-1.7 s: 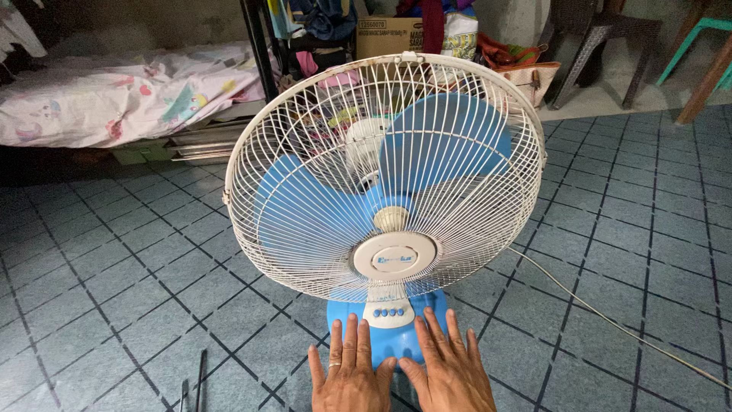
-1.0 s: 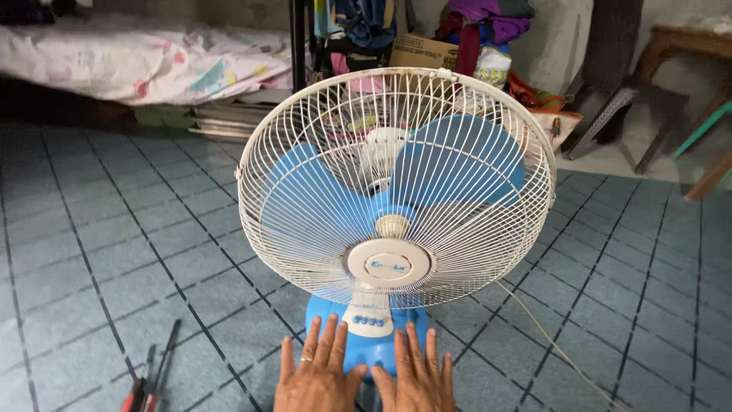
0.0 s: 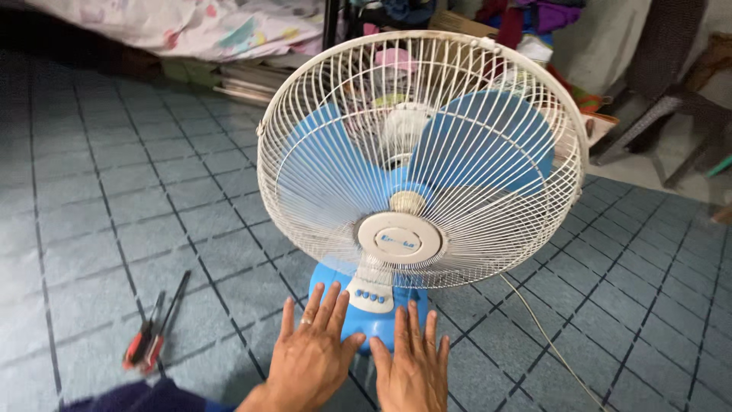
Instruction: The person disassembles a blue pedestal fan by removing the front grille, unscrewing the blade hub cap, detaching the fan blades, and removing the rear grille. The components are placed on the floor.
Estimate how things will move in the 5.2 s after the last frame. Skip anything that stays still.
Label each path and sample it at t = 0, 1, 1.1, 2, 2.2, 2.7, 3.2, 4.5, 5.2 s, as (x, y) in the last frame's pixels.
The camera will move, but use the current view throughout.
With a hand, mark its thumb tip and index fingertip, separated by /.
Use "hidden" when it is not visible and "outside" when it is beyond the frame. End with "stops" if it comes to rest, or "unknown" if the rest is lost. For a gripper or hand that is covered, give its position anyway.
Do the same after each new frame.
blue fan with white wire grille: (414, 183) (414, 183) (414, 183) (414, 183) (414, 183) (414, 183) (414, 183) (407, 173) (399, 178)
small white grille clip: (579, 195) (579, 195) (579, 195) hidden hidden hidden hidden hidden (562, 199)
left hand: (359, 340)/(343, 293) (362, 327)/(342, 274) (364, 324)/(342, 268) (424, 224)/(392, 145) (441, 202)/(405, 119) (456, 161)/(422, 77) (466, 157)/(431, 52) (540, 192)/(565, 97) (539, 204)/(562, 112)
right hand: (375, 343)/(405, 307) (408, 323)/(441, 290) (414, 318)/(448, 283) (485, 238)/(538, 187) (488, 218)/(545, 163) (476, 156)/(531, 95) (494, 163)/(553, 105) (561, 219)/(575, 201) (573, 182)/(557, 194)

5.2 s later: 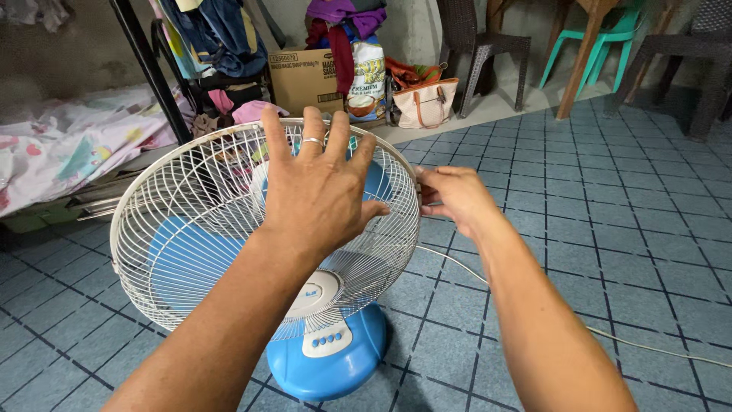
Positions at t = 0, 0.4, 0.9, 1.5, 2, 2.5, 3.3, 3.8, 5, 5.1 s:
left hand: (384, 213)/(364, 135) (384, 212)/(366, 136) (387, 214)/(368, 137) (389, 212)/(368, 132) (389, 211)/(367, 135) (388, 212)/(368, 133) (394, 216)/(361, 124) stops
right hand: (418, 171)/(414, 184) (419, 174)/(414, 184) (419, 175)/(416, 186) (429, 174)/(420, 181) stops

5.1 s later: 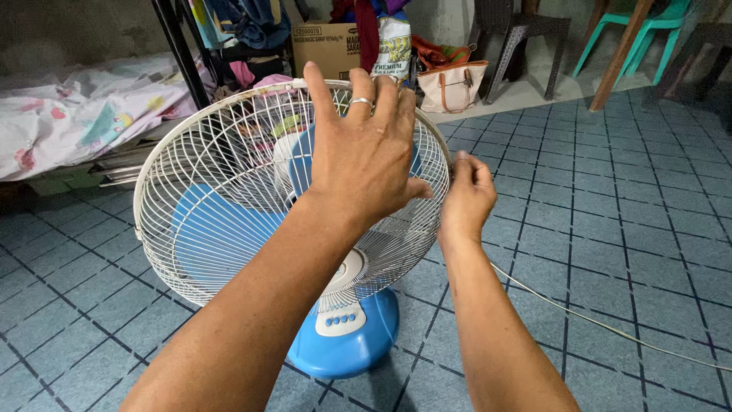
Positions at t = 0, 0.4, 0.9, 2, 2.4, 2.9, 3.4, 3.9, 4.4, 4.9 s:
blue fan with white wire grille: (293, 209) (298, 212) (286, 211) (281, 209) (295, 210) (284, 211) (283, 212) (278, 210) (278, 211) (286, 211)
small white grille clip: (453, 169) (446, 168) (434, 166) hidden hidden hidden hidden hidden hidden hidden
small white grille clip: (137, 232) (137, 232) (137, 232) (134, 220) (154, 219) (133, 225) (127, 225) (110, 228) stops
left hand: (428, 197)/(401, 90) (413, 187)/(393, 93) (301, 207)/(260, 123) (136, 225)/(135, 211) (144, 213)/(167, 220) (138, 211)/(147, 234) (139, 214)/(140, 222) (137, 208)/(128, 240) (138, 208)/(135, 231) (145, 208)/(140, 227)
right hand: (462, 155)/(455, 156) (443, 148)/(446, 128) (308, 184)/(306, 134) (153, 253)/(129, 199) (140, 264)/(108, 190) (140, 269)/(111, 192) (142, 269)/(112, 195) (147, 270)/(115, 205) (146, 275)/(116, 204) (157, 272)/(122, 202)

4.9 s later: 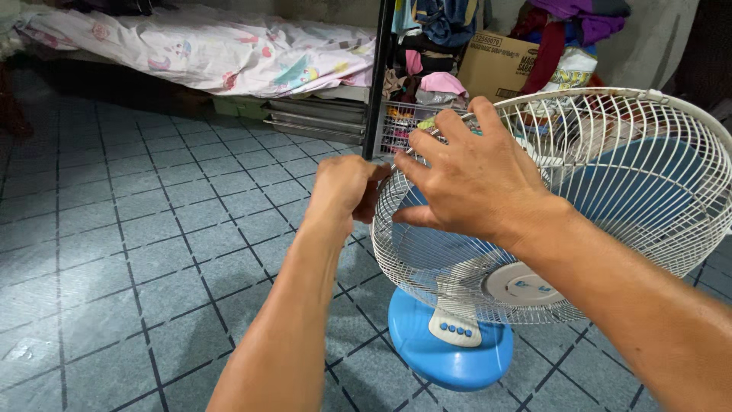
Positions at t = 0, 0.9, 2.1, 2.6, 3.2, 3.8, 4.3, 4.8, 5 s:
blue fan with white wire grille: (549, 214) (544, 211) (535, 210) stops
left hand: (387, 164)/(377, 178) (386, 243)/(382, 229) (387, 253)/(370, 246) (387, 261)/(398, 260) (363, 262)/(396, 266) (390, 281)/(395, 272) (393, 278)/(407, 284) stops
right hand: (405, 224)/(405, 153) (398, 223)/(409, 160) (395, 309)/(380, 284) (401, 318)/(397, 301) (447, 309)/(434, 306) (539, 324)/(466, 291) (538, 319)/(473, 296) (537, 322)/(477, 289) (539, 322)/(478, 291)

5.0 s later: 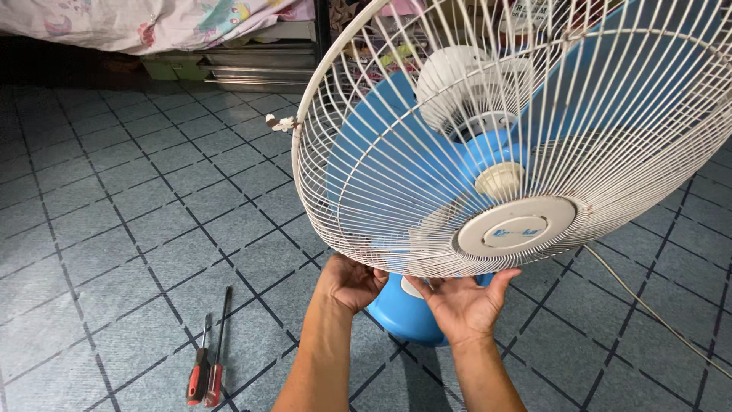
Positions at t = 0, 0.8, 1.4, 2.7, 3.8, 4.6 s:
blue fan with white wire grille: (511, 141) (508, 143) (507, 143) (506, 144) (448, 137) (425, 134)
left hand: (362, 239)/(379, 245) (357, 243)/(373, 245) (349, 244)/(376, 254) (362, 248)/(383, 253) (396, 274)/(400, 255) (390, 270)/(406, 251)
right hand: (522, 274)/(457, 245) (514, 273)/(458, 239) (513, 271)/(459, 240) (512, 272)/(457, 240) (535, 257)/(509, 238) (537, 243)/(519, 233)

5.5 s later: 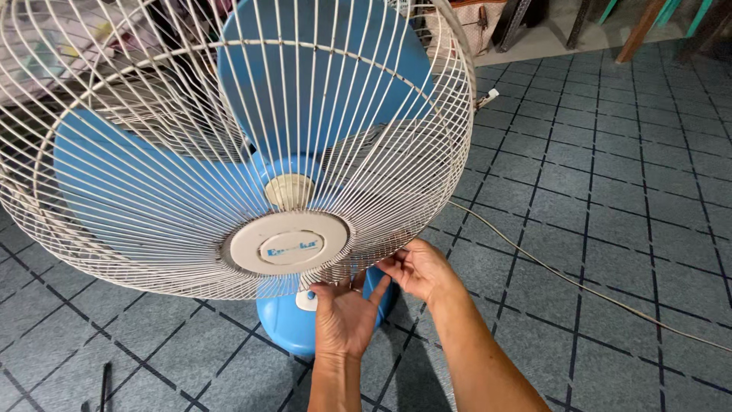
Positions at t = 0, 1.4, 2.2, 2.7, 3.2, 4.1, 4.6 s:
blue fan with white wire grille: (257, 147) (255, 149) (250, 146) (249, 145) (253, 144) (267, 144) (279, 148)
left hand: (310, 289)/(337, 250) (302, 291)/(336, 255) (308, 284)/(341, 252) (308, 284)/(340, 253) (308, 284)/(341, 252) (265, 290)/(261, 270) (218, 288)/(216, 270)
right hand: (397, 234)/(387, 240) (395, 235)/(388, 235) (396, 241)/(390, 243) (396, 246)/(390, 246) (396, 247)/(390, 248) (438, 219)/(414, 211) (434, 221)/(412, 214)

